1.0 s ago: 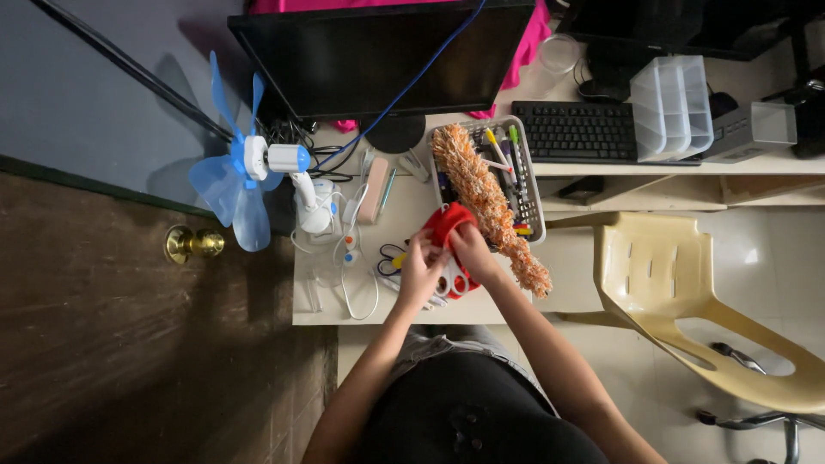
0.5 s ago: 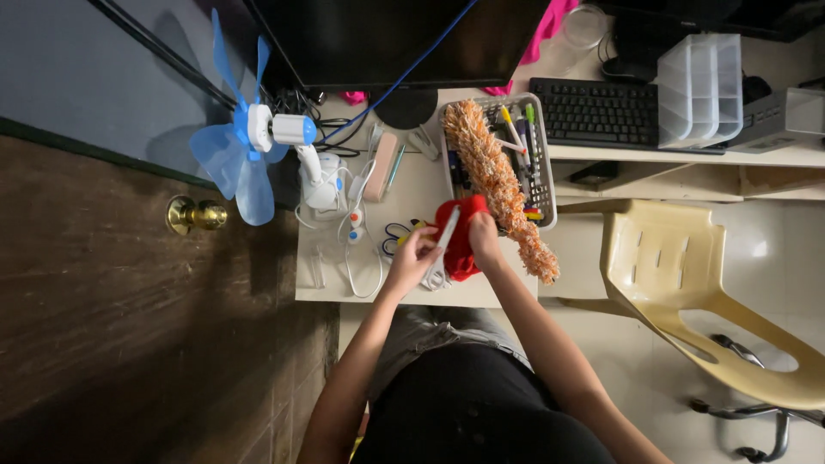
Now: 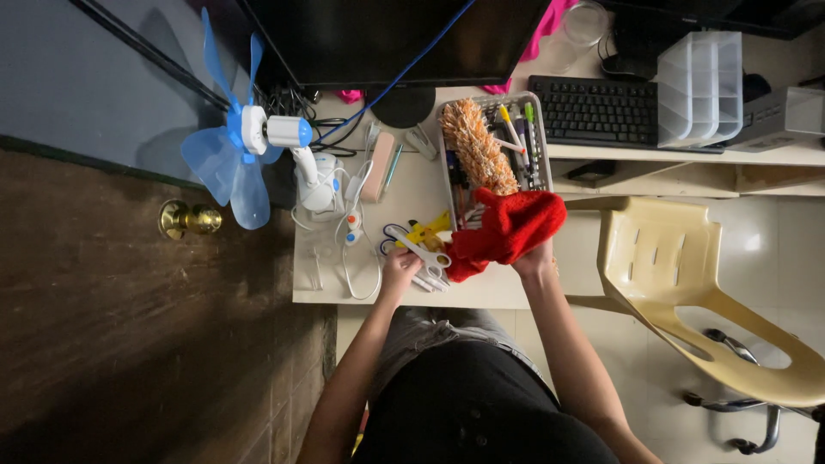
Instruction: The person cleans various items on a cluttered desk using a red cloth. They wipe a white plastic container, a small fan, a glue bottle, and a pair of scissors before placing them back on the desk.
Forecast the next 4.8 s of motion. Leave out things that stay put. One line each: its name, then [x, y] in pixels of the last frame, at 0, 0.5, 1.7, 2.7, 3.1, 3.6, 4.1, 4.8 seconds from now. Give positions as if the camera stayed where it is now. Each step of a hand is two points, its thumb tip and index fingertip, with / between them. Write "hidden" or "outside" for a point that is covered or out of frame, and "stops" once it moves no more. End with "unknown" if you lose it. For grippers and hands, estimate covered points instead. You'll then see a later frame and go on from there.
red cloth: [505, 229] [479, 218] [456, 222] [426, 252] [438, 254] [447, 236] [456, 210] [432, 179]
small grey-white stapler: [420, 142] [420, 142] [441, 193] [388, 242] [400, 258] [384, 240] stops
pink stapler: [378, 166] [378, 166] [378, 166] [378, 166] [378, 166] [378, 166] [375, 156] [411, 162]
left hand: [419, 259]/[409, 249] [424, 205]/[422, 200] [437, 208]/[422, 188] [401, 245]/[395, 234] [400, 259]/[397, 258] [393, 254]/[366, 241] [389, 186]/[367, 162] [414, 186]/[404, 171]
right hand: [542, 205]/[513, 197] [510, 205]/[484, 197] [451, 212]/[443, 198] [409, 248]/[409, 245] [433, 251]/[436, 248] [458, 213]/[443, 213] [479, 186]/[453, 182] [417, 180]/[412, 160]

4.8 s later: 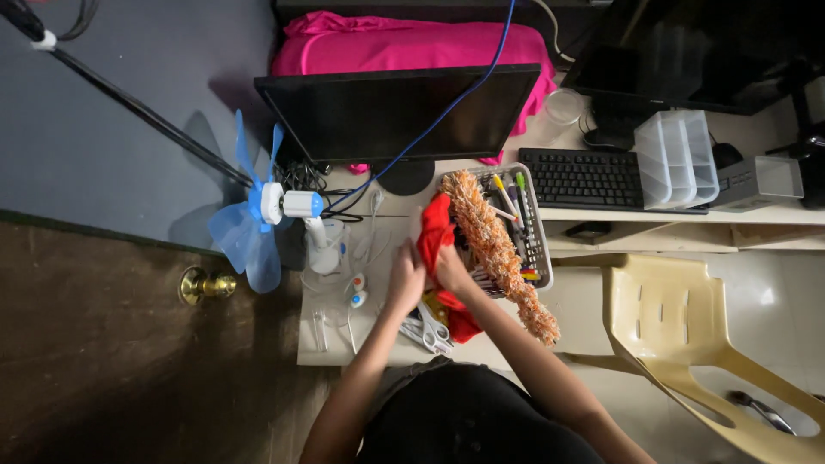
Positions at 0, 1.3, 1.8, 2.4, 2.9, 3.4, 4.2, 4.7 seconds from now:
red cloth: [438, 245] [438, 286] [465, 294] [464, 286] [445, 280] [457, 269] [448, 282] [442, 299]
pink stapler: [418, 229] [423, 229] [402, 236] [394, 242] stops
light blue pen: [396, 233] [396, 233] [396, 233] [436, 241] [441, 246] [455, 281] [446, 242] [409, 283]
left hand: [421, 252]/[412, 238] [426, 241]/[415, 241] [414, 248]/[386, 224] [434, 263]/[431, 260] [447, 294]/[443, 291] [450, 285]/[450, 286] [436, 284]/[434, 282] [413, 275]/[422, 279]
right hand: [423, 247]/[419, 228] [436, 270]/[425, 271] [474, 276]/[464, 274] [485, 267]/[469, 263] [439, 269]/[435, 273] [472, 244]/[464, 250] [443, 272]/[436, 277] [442, 293]/[435, 291]

